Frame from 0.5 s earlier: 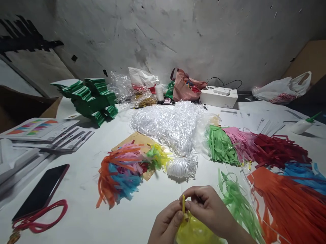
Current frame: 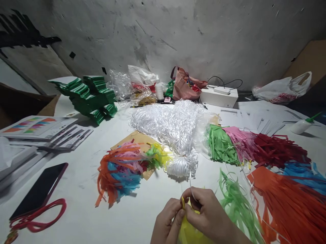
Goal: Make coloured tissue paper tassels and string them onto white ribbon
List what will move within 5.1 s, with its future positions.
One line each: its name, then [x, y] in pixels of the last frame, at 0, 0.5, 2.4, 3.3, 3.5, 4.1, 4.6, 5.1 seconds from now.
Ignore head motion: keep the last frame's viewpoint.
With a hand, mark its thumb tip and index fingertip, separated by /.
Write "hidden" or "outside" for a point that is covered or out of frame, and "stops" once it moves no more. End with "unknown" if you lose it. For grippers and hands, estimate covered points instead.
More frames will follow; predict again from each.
yellow tissue tassel: [191, 230] [187, 227] [181, 229] [237, 196] stops
pink tissue tassel: [127, 154] [127, 154] [127, 154] [125, 157] [126, 159] [157, 190] [178, 221] [183, 223]
white ribbon strand: [191, 188] [190, 189] [177, 199] hidden hidden [176, 165] [182, 182] [185, 187]
left hand: [185, 211]/[192, 209] [184, 211]/[183, 208] [175, 205]/[179, 200] [128, 135]/[128, 135] [129, 134]/[128, 133] [148, 187]/[153, 191] [174, 203]/[176, 206] [179, 206]/[179, 210]
right hand: [187, 210]/[183, 208] [186, 196]/[185, 199] [180, 205]/[183, 215] unknown

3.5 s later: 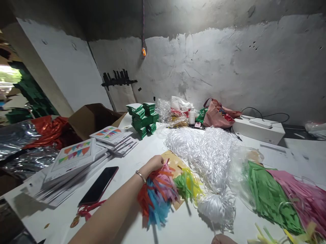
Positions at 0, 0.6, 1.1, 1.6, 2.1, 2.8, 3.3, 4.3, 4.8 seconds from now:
pink tissue tassel: [164, 176] [215, 228] outside outside outside outside outside outside outside
dark red tissue tassel: hidden hidden hidden hidden hidden hidden hidden [168, 183] [173, 164]
white ribbon strand: hidden [223, 202] [230, 228] [232, 236] [227, 233] outside [221, 239] hidden hidden
left hand: [168, 153]/[167, 151] [199, 219]/[202, 225] outside outside outside outside outside [181, 157]/[181, 156] [174, 141]/[173, 141]

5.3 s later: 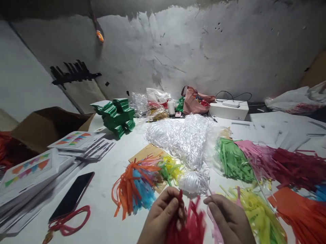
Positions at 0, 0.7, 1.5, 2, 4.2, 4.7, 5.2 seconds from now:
dark red tissue tassel: [187, 225] outside [202, 243] [198, 242] [235, 210] stops
blue tissue tassel: [144, 192] [144, 192] [144, 192] [144, 192] [144, 192] [139, 175] [142, 184]
white ribbon strand: hidden [203, 208] [200, 207] [196, 207] hidden hidden [182, 206]
left hand: [178, 198]/[177, 199] [195, 216]/[199, 226] [196, 223]/[198, 227] [189, 223]/[188, 220] [136, 155]/[137, 155] [109, 164]/[108, 164] [116, 177]/[116, 176]

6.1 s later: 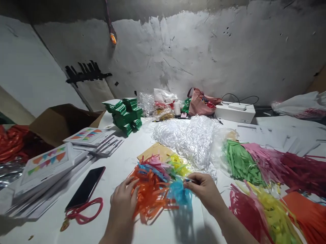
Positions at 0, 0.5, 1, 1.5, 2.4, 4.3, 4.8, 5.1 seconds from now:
blue tissue tassel: [180, 192] [208, 238] [210, 241] [211, 243] [207, 236] [231, 211] stops
orange tissue tassel: [150, 195] [155, 192] [155, 192] [155, 192] [155, 192] [151, 204] [181, 226] [194, 233]
white ribbon strand: [187, 180] [204, 201] [207, 204] [208, 205] [204, 206] hidden hidden hidden
left hand: [141, 187]/[143, 183] [203, 218]/[202, 226] [207, 222]/[206, 225] [209, 221]/[210, 221] [198, 215]/[194, 216] [143, 192]/[144, 189] [165, 239]/[173, 229] unknown
right hand: [182, 182]/[184, 187] [199, 211]/[196, 208] [206, 214]/[200, 212] [210, 218]/[204, 215] [205, 207]/[204, 210] unknown

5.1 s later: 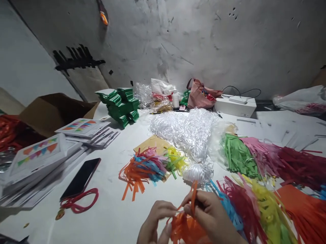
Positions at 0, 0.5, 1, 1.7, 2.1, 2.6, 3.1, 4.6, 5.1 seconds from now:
orange tissue tassel: [187, 227] [200, 220] [201, 226] [193, 219] [194, 218] [193, 222] [194, 226] [221, 191] [221, 191]
right hand: [183, 206]/[181, 212] [218, 181]/[215, 175] [197, 206]/[192, 205] [199, 210]/[194, 214] [208, 207]/[200, 206] [198, 209]/[194, 201] [197, 212]/[194, 216] unknown

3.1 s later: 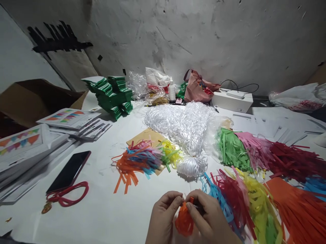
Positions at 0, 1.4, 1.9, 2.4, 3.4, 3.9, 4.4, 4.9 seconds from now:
orange tissue tassel: [185, 218] [214, 185] stops
light green tissue tassel: [167, 155] [167, 155] [163, 159] [162, 155] [173, 186] [188, 224] [192, 230] [193, 230]
white ribbon strand: [184, 197] hidden hidden [190, 184] [194, 178] [209, 187] [190, 192] [189, 189]
left hand: [182, 196]/[181, 198] [161, 141]/[161, 142] [158, 150]/[156, 147] [158, 148]/[158, 149] [141, 180]/[136, 173] [186, 207]/[186, 220] [189, 213]/[189, 226] [190, 216]/[190, 228]

